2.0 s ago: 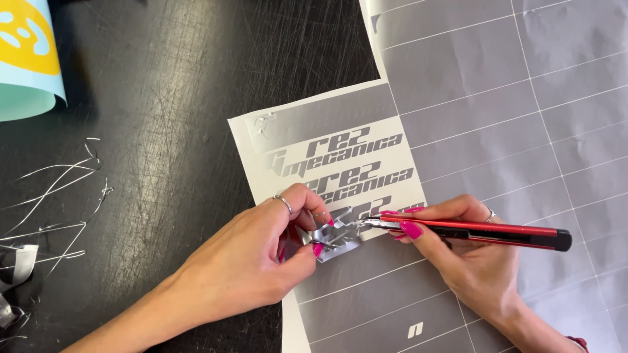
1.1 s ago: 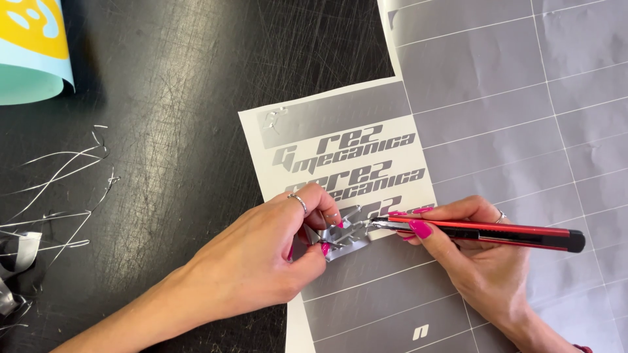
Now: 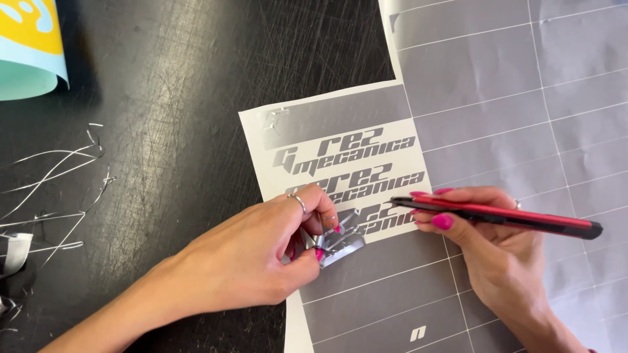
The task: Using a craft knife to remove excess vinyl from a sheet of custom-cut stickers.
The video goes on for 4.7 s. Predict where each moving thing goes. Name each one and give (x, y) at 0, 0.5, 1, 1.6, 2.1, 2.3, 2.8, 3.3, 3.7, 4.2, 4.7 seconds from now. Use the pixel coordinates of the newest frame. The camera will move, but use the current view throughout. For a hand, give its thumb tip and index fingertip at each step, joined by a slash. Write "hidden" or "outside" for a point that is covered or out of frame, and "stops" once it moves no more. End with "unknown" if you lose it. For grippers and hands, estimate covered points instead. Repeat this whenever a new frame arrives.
red and black craft knife: (498, 216) (476, 246) (472, 231) (471, 231) (466, 231) (468, 236) (459, 243) (456, 242) (458, 241) (462, 234) (455, 240)
strip of excess silver vinyl: (339, 240) (334, 236) (333, 239) (329, 240) (315, 245) (313, 244) (308, 243) (307, 244) (309, 246) (298, 242) (292, 242)
left hand: (313, 259)/(329, 236) (302, 254)/(318, 236) (300, 255)/(316, 242) (287, 261)/(308, 246) (266, 272)/(283, 254) (260, 268)/(285, 247) (253, 262)/(284, 245) (251, 263)/(286, 244) (252, 268)/(288, 246) (237, 257)/(268, 243) (229, 258)/(268, 236)
right hand: (437, 220)/(443, 201) (410, 247)/(421, 228) (407, 239)/(417, 219) (429, 229)/(415, 208) (425, 230)/(413, 208) (426, 237)/(417, 215) (410, 244)/(404, 228) (412, 247)/(405, 225) (419, 249)/(408, 228) (420, 237)/(408, 222) (412, 247)/(406, 222)

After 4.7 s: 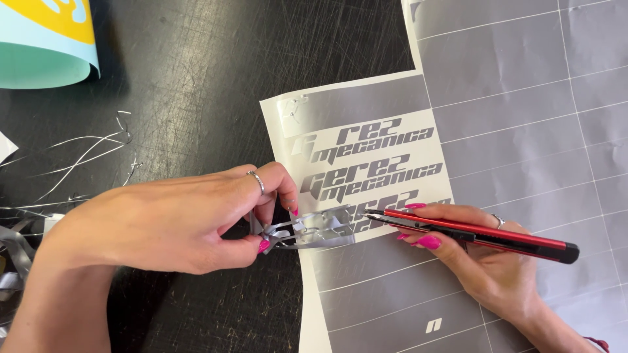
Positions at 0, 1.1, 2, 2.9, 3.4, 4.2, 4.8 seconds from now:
red and black craft knife: (473, 233) (456, 251) (502, 258) (361, 299) (360, 298) (358, 295) (365, 292)
strip of excess silver vinyl: (309, 230) (283, 223) (291, 197) (285, 200) (284, 197) (286, 196) (283, 208)
left hand: (248, 243)/(286, 224) (231, 229)/(248, 207) (266, 183)/(282, 157) (251, 191)/(280, 169) (249, 192)/(279, 174) (253, 190)/(279, 167) (238, 201)/(277, 176)
right hand: (428, 239)/(422, 215) (411, 257)/(404, 230) (488, 261)/(474, 234) (350, 296)/(354, 326) (351, 292)/(368, 326) (350, 291)/(352, 327) (353, 294)/(342, 293)

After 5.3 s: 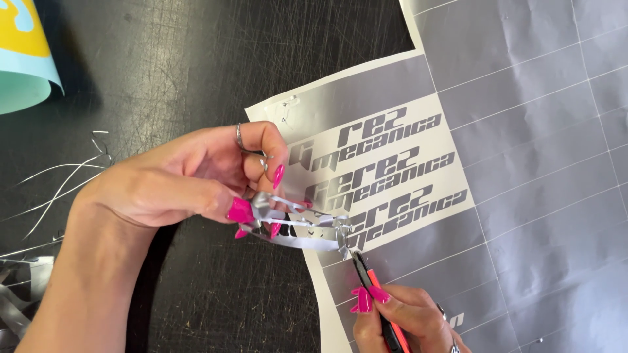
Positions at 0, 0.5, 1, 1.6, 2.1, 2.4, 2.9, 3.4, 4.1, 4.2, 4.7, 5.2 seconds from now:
red and black craft knife: (380, 303) (383, 306) (386, 298) (394, 291) (389, 292) (403, 297) (402, 326) (534, 306) (478, 270) (486, 271) (470, 273) (434, 304)
strip of excess silver vinyl: (297, 225) (293, 225) (280, 226) (279, 228) (277, 231) (273, 268) (292, 340) (327, 296) (310, 332) (321, 322) (339, 312) (338, 311)
left hand: (236, 215)/(270, 185) (234, 210)/(267, 172) (211, 206)/(253, 173) (225, 212)/(261, 178) (224, 218)/(256, 188) (196, 271)/(250, 231) outside outside outside/(317, 346) outside/(327, 334) outside/(364, 352) outside/(357, 346)
right hand: (374, 303)/(373, 287) (371, 308)/(380, 294) (362, 297)/(381, 292) (369, 302)/(376, 269) (362, 279)/(380, 277) (375, 282)/(394, 284) (371, 294)/(392, 281) outside/(531, 294) (411, 267)/(401, 260) (412, 268)/(406, 269) (412, 272)/(398, 268) (387, 282)/(386, 293)

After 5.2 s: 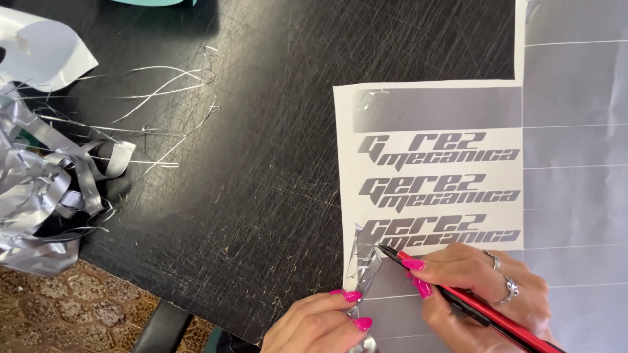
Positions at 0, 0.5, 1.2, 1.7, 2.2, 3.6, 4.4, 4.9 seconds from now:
red and black craft knife: (469, 304) (470, 305) (476, 312) (512, 305) (590, 253) (597, 266) (583, 265) (593, 263)
strip of excess silver vinyl: (364, 282) (363, 281) (363, 285) (315, 282) outside hidden hidden hidden
left hand: (357, 331)/(373, 320) (354, 327)/(371, 320) (359, 336)/(370, 319) (291, 344)/(300, 324) outside (350, 295)/(354, 296) unknown
right hand: (424, 270)/(421, 280) (425, 271)/(418, 278) (436, 275)/(425, 286) (446, 270)/(440, 264) (540, 237)/(529, 220) (532, 248)/(517, 234) (520, 249)/(505, 235) (533, 225)/(531, 214)

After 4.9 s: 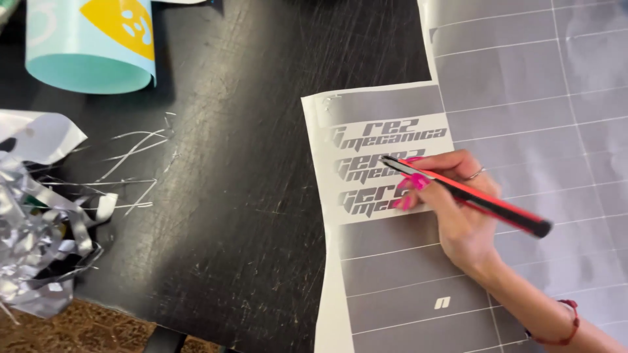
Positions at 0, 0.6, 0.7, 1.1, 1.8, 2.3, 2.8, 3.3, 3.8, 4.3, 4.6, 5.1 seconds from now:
red and black craft knife: (465, 195) (443, 155) (440, 159) (437, 160) (437, 160) (454, 157) (443, 147) (434, 157) (433, 159) (432, 162) (445, 159) (445, 161)
small silver vinyl letter piece: (365, 195) (365, 195) (365, 195) (365, 195) (365, 195) (365, 195) (365, 195) (346, 199) (351, 201) (342, 202) (351, 200) (356, 200)
left hand: (129, 315)/(151, 309) (335, 221)/(329, 218) (335, 221)/(328, 219) (335, 220)/(326, 221) (336, 221)/(328, 220) (336, 218)/(327, 222) (337, 201)/(340, 189) (345, 197)/(351, 179) (316, 234)/(344, 190) (339, 204)/(352, 181) (342, 192)/(346, 192) (350, 196)/(355, 195)
right hand: (418, 178)/(418, 172) (400, 169)/(407, 164) (398, 170)/(402, 168) (392, 173)/(396, 172) (394, 172)/(398, 168) (408, 165)/(408, 172) (406, 155)/(399, 182) (398, 169)/(416, 205) (397, 170)/(410, 209) (393, 173)/(409, 210) (406, 164)/(414, 177) (404, 169)/(398, 197)

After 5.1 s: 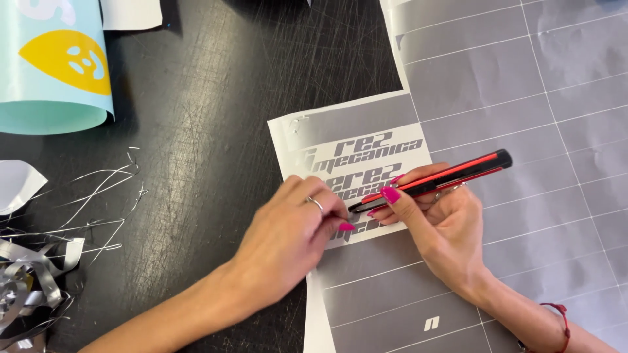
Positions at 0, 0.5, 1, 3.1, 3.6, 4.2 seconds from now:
red and black craft knife: (433, 182) (448, 187) (448, 187) (529, 250) (545, 257) (555, 217)
small silver vinyl letter piece: (346, 220) outside hidden hidden hidden hidden
large silver vinyl sticker sheet: (480, 180) (480, 180) (480, 180) (449, 144) (452, 154) (463, 184)
left hand: (337, 223)/(342, 222) outside (6, 283)/outside (119, 248)/(119, 237) unknown
right hand: (390, 194)/(387, 222) (402, 192)/(400, 199) (404, 191)/(405, 193) (488, 245)/(467, 247) (509, 247)/(488, 234) (515, 207)/(513, 203)

